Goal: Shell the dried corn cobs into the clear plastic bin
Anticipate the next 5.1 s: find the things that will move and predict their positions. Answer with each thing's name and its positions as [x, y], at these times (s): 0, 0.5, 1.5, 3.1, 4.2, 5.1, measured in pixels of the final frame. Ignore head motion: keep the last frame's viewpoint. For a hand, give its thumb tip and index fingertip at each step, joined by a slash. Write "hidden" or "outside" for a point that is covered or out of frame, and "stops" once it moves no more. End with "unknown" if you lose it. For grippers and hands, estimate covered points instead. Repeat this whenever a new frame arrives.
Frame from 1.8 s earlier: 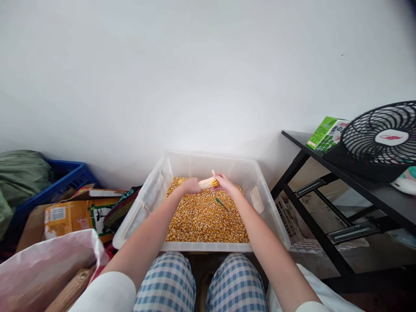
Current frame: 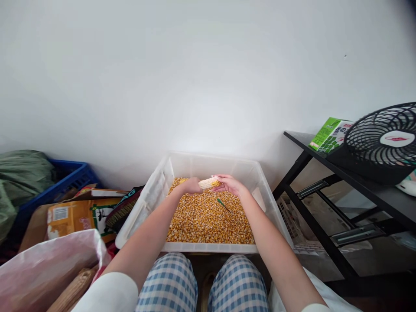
left hand: [200, 192]/[201, 191] [202, 190]/[201, 190] [205, 193]/[202, 194] [209, 189]/[207, 190] [208, 201]/[204, 201] [203, 197]/[196, 197]

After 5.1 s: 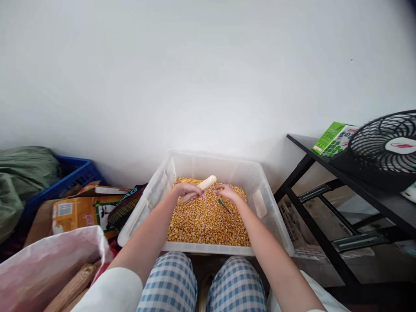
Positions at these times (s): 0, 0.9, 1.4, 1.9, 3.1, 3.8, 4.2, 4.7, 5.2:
pale, mostly shelled corn cob: [203, 185] [203, 174] [200, 176] [195, 172] hidden hidden hidden hidden hidden
full yellow corn cob: [191, 181] [191, 181] [191, 181] [191, 181] [191, 181] [198, 182] [203, 171] [210, 171] [207, 170]
green-handled metal pick tool: [223, 205] [223, 205] [223, 205] [223, 205] [223, 205] [225, 203] [225, 200] [229, 164] [226, 169]
left hand: [204, 197]/[198, 197] [208, 167]/[208, 176] [205, 166]/[205, 176] [190, 161]/[201, 172] unknown
right hand: [215, 186]/[217, 190] [215, 180]/[215, 180] [200, 186]/[202, 196] [206, 181]/[203, 193] [225, 189]/[223, 192] [222, 202]/[227, 202] [223, 202]/[226, 203] [230, 161]/[227, 165] [226, 166]/[223, 167]

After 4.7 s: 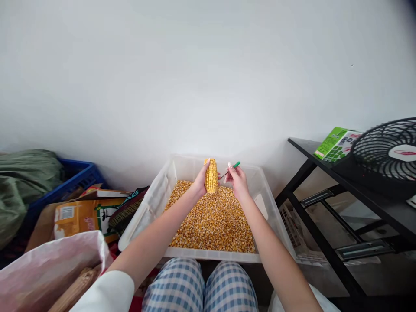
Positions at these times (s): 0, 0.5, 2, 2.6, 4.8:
green-handled metal pick tool: [229, 170] [226, 175] [223, 178] stops
right hand: [231, 167]/[228, 171] [227, 172]/[223, 173] [223, 175]/[218, 176] [225, 175]/[220, 177] [223, 174]/[220, 180]

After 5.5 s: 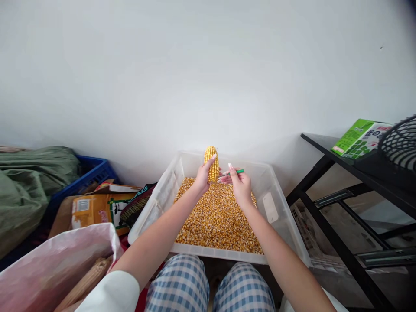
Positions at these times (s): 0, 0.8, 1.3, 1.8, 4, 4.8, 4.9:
right hand: [233, 168]/[226, 172] [226, 176]/[221, 177] [233, 172]/[227, 175] [230, 174]/[224, 177] [230, 172]/[225, 177] [231, 169]/[226, 175] [232, 169]/[227, 174]

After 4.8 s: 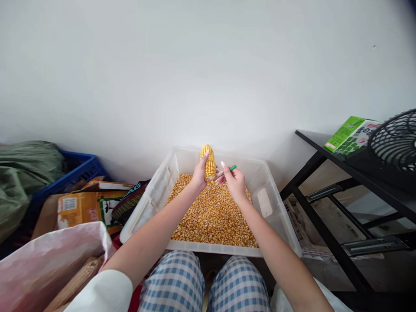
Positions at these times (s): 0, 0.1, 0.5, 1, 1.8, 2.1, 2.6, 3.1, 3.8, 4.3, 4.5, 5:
full yellow corn cob: [208, 163] [208, 163] [209, 163] [208, 162] [208, 162] [211, 161] [210, 161] [217, 163] [211, 162] [209, 162] [211, 162] [218, 164]
green-handled metal pick tool: [226, 172] [226, 172] [229, 170] [229, 171] [227, 172] [229, 169] [227, 170] [226, 173] [231, 170] [229, 171] [230, 169] [234, 169]
right hand: [227, 166]/[222, 172] [228, 165]/[222, 171] [231, 165]/[223, 168] [230, 167]/[223, 169] [228, 167]/[222, 171] [230, 164]/[225, 170] [229, 165]/[223, 170] [227, 165]/[223, 173] [232, 165]/[226, 169] [230, 167]/[224, 170] [231, 164]/[225, 170] [234, 161]/[230, 169]

